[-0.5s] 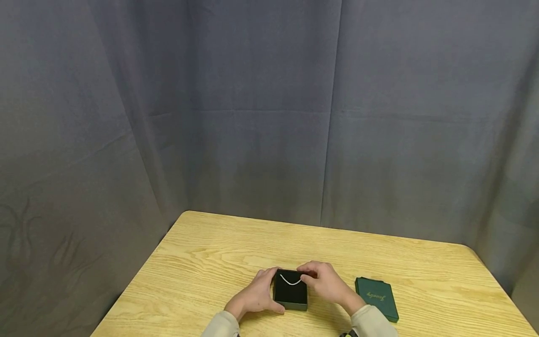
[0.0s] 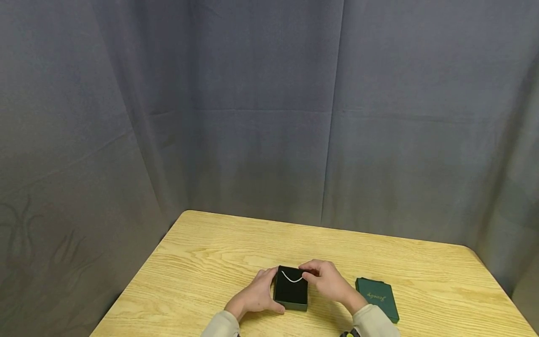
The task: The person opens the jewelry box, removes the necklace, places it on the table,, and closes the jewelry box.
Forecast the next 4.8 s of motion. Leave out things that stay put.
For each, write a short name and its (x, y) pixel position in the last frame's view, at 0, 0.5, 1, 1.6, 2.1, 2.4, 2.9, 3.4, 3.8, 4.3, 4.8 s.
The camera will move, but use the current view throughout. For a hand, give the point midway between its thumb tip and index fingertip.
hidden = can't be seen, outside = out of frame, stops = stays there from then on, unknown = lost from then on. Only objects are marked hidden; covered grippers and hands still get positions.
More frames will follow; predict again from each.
left hand: (285, 280) (285, 280) (285, 279) (286, 278) (285, 269) (283, 268) (285, 273) stops

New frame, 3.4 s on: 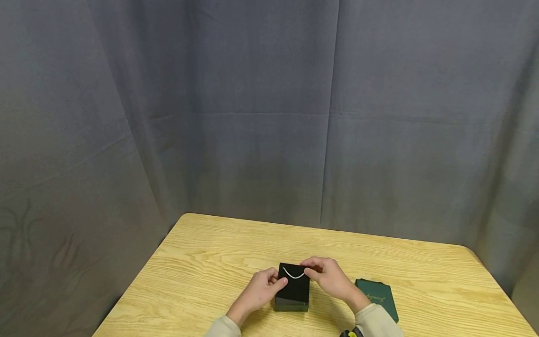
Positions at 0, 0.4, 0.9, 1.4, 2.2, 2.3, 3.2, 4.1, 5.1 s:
thin silver chain necklace: (294, 277) (294, 275) (293, 275) (293, 275) (294, 273) (293, 272) (295, 268) (301, 262) (312, 255)
right hand: (301, 261) (302, 261) (300, 263) (298, 267) (299, 265) (299, 264) (302, 261) (311, 254) (322, 244)

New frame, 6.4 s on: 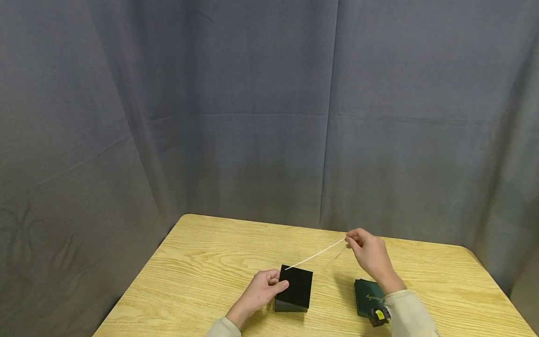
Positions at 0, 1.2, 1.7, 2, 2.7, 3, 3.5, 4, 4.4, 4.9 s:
black square jewelry box insert pad: (295, 286) (294, 286) (295, 287) (295, 289) (297, 296) (298, 296) (292, 290) stops
thin silver chain necklace: (323, 251) (329, 256) (330, 259) (330, 260) (333, 258) (334, 258) (380, 253) (383, 245) (381, 245) (374, 249)
right hand: (343, 234) (357, 238) (358, 243) (359, 244) (362, 239) (363, 239) (375, 242) (365, 254) (357, 258) (348, 261)

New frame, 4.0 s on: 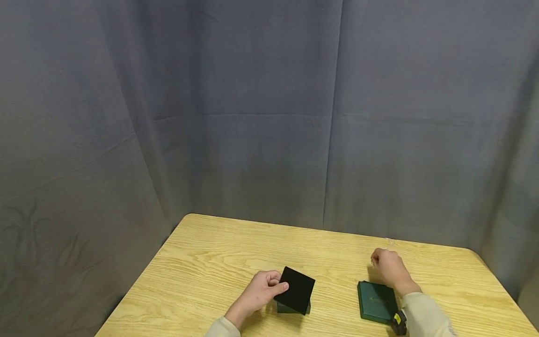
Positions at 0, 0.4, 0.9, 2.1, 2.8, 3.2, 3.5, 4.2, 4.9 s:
thin silver chain necklace: (388, 246) (386, 247) (380, 251) (371, 255) (370, 256) stops
right hand: (369, 256) (361, 259) (352, 263) (338, 267) (335, 270) (327, 265) (321, 262) (311, 262) (309, 270)

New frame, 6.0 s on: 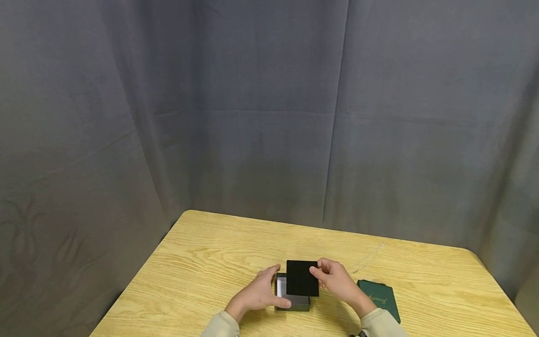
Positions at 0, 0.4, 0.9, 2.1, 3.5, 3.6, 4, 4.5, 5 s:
black square jewelry box insert pad: (302, 279) (304, 279) (303, 280) (299, 286) (296, 286) stops
right hand: (312, 267) (313, 266) (313, 267) (306, 271) (304, 273) stops

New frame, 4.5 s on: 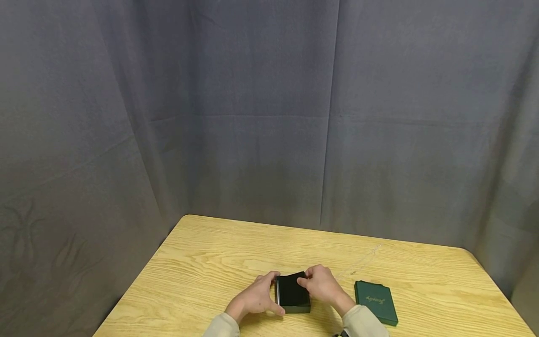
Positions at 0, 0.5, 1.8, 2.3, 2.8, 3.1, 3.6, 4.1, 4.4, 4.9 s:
right hand: (302, 276) (300, 277) (297, 272) (298, 278) (299, 280) (298, 282) (298, 285) (298, 288) stops

